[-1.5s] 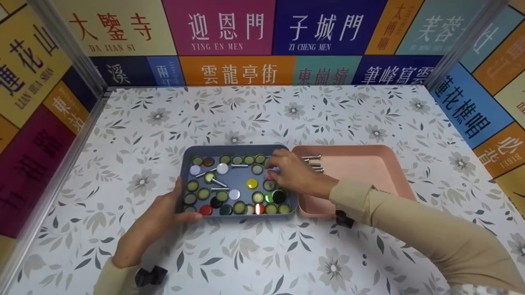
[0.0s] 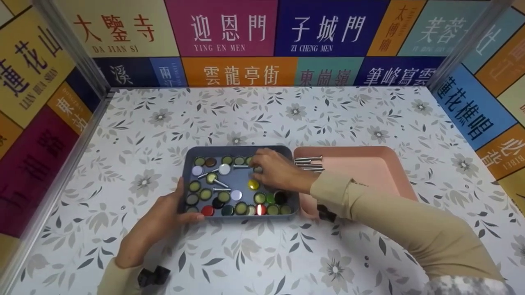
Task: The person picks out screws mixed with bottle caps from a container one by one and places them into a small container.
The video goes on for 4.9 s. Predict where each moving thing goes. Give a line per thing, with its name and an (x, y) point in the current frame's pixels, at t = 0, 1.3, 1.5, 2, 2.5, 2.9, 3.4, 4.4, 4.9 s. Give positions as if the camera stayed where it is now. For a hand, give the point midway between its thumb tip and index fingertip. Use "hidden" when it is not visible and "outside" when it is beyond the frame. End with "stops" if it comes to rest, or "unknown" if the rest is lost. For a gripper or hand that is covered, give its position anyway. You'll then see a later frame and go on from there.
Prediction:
long silver screw: (242, 166) (242, 166) (242, 166) (242, 167) (243, 166) (243, 167) (242, 168) (247, 159) (257, 153)
right hand: (255, 168) (250, 163) (250, 161) (252, 164) (254, 165) (254, 166) (253, 163) (257, 154) (267, 149)

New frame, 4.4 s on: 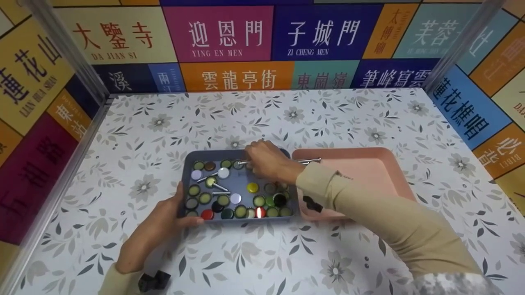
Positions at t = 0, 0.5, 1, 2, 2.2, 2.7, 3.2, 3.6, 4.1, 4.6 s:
long silver screw: (246, 162) (255, 156) (264, 154) (284, 158) (288, 159) (297, 160) (304, 164) (308, 171) (307, 176) (306, 178)
right hand: (256, 157) (265, 152) (272, 150) (292, 154) (296, 156) (304, 156) (313, 162) (317, 167) (313, 173) (311, 176)

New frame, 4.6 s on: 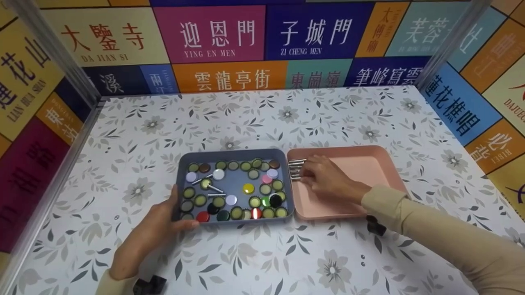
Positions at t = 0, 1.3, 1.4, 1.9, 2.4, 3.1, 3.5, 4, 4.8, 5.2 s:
right hand: (306, 175) (302, 173) (302, 171) (294, 168) (281, 171) (263, 177) (253, 181) (242, 185) (234, 190) (229, 191)

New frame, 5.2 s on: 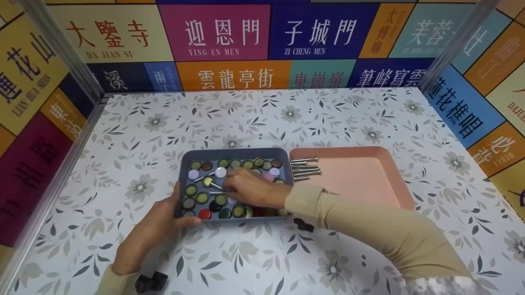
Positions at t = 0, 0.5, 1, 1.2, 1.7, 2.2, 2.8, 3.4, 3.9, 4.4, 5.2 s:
long silver screw: (218, 193) (219, 192) (218, 192) (218, 191) (218, 192) (220, 188) (228, 184) (243, 181) (255, 176) (270, 171) (293, 170)
right hand: (231, 189) (228, 191) (228, 190) (229, 189) (230, 187) (232, 183) (239, 181) (253, 177) (265, 173) (281, 168) (303, 166)

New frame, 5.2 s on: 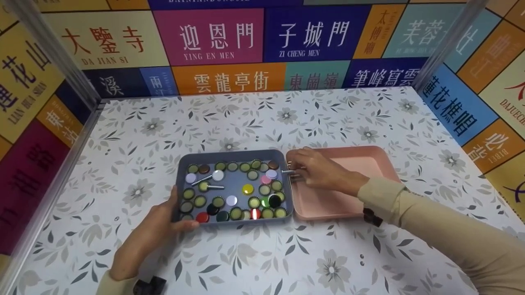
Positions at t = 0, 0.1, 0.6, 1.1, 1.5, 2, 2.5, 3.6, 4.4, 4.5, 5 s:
long silver screw: (290, 171) (292, 171) (302, 172) (303, 179) (301, 182) (301, 183) (301, 183) hidden hidden hidden (305, 175)
right hand: (299, 167) (302, 168) (310, 169) (312, 176) (310, 179) (310, 181) (309, 180) (295, 171) (267, 176) (264, 176) (250, 180)

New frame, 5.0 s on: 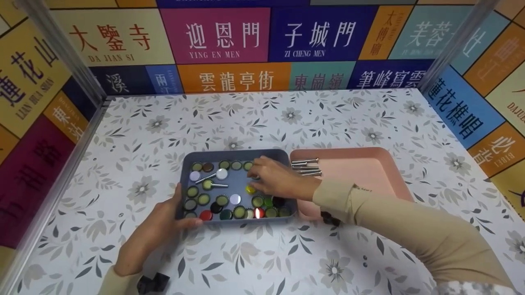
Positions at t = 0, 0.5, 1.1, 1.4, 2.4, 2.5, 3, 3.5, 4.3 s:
right hand: (254, 179) (245, 182) (234, 183) (230, 185) (231, 185) (231, 185) (232, 186) (233, 183) (233, 177)

